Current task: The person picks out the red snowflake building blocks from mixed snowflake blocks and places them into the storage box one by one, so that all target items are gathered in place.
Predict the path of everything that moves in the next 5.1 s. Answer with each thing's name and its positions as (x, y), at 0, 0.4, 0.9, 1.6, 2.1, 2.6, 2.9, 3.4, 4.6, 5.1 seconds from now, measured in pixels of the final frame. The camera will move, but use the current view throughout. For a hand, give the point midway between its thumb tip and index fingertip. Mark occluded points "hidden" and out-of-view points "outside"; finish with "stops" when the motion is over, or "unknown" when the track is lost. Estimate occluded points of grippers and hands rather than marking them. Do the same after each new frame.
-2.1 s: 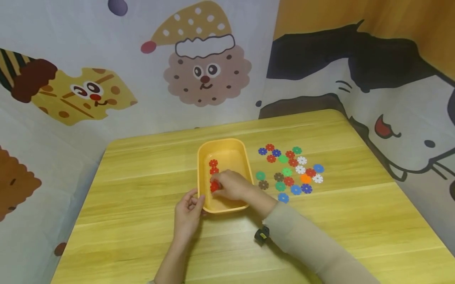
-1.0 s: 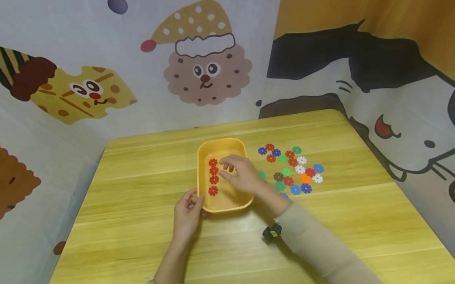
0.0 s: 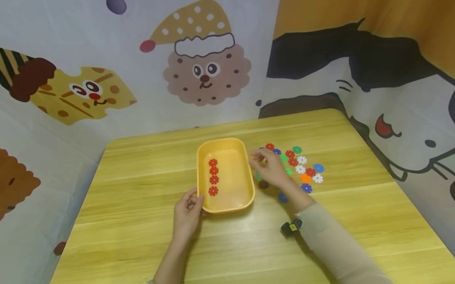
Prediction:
red snowflake block: (271, 158) (271, 158) (271, 159) (269, 163) (269, 163) (268, 165) (267, 158) (259, 158) (225, 177) (218, 186)
right hand: (252, 158) (265, 158) (270, 161) (270, 164) (270, 164) (267, 166) (265, 160) (258, 160) (224, 180) (217, 191)

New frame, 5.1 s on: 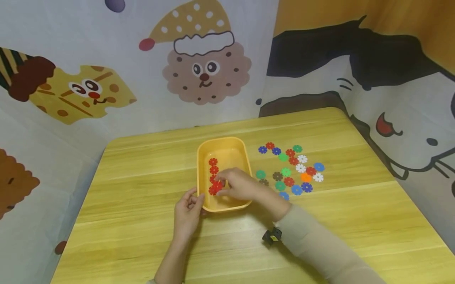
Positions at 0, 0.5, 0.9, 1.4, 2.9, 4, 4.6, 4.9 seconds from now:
red snowflake block: (218, 185) (215, 198) stops
right hand: (216, 190) (214, 202) (211, 192) (229, 167) (267, 149) stops

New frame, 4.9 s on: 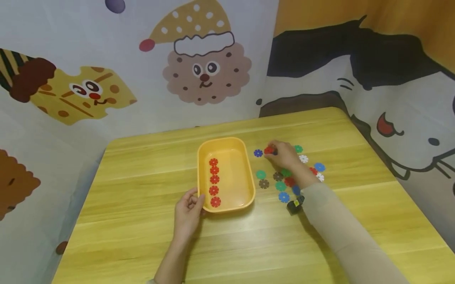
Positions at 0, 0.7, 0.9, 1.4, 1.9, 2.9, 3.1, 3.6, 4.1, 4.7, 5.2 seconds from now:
red snowflake block: (269, 150) (265, 146) (259, 145) (245, 147) (237, 150) (230, 160) stops
right hand: (268, 150) (264, 147) (259, 147) (245, 149) (237, 151) (235, 142) (242, 141) (254, 143) (268, 141) (282, 141) (288, 145)

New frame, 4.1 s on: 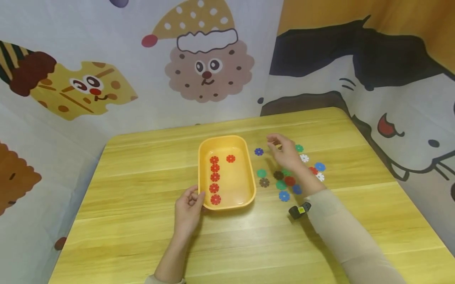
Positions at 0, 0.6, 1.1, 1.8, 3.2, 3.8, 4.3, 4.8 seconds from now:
red snowflake block: hidden hidden hidden (291, 151) (290, 152) (279, 149) (267, 149) (253, 152)
right hand: (269, 140) (283, 141) (289, 144) (293, 152) (289, 152) (278, 150) (265, 151) (252, 154)

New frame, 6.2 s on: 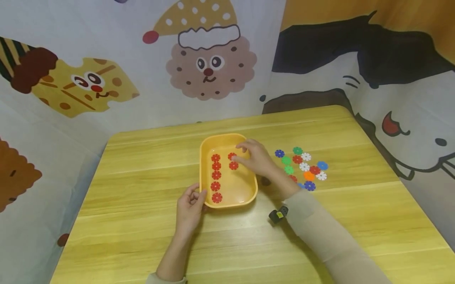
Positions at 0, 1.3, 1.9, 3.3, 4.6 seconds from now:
red snowflake block: (297, 159) (297, 159) (297, 159) (297, 159) (290, 151)
right hand: (235, 153) (276, 146) (293, 146) (298, 159) (288, 152)

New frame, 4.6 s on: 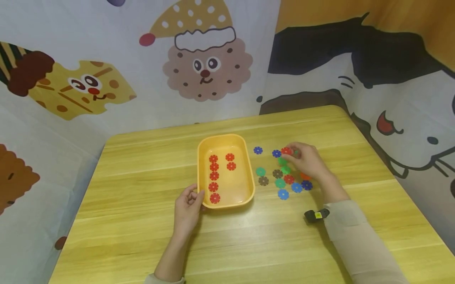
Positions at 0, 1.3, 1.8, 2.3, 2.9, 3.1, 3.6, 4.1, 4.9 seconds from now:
red snowflake block: (287, 151) (261, 150) (253, 153) (244, 158) (236, 160) (235, 160) (233, 172) stops
right hand: (284, 152) (261, 152) (251, 156) (243, 159) (234, 161) (233, 162) (233, 161) (231, 173) (234, 163)

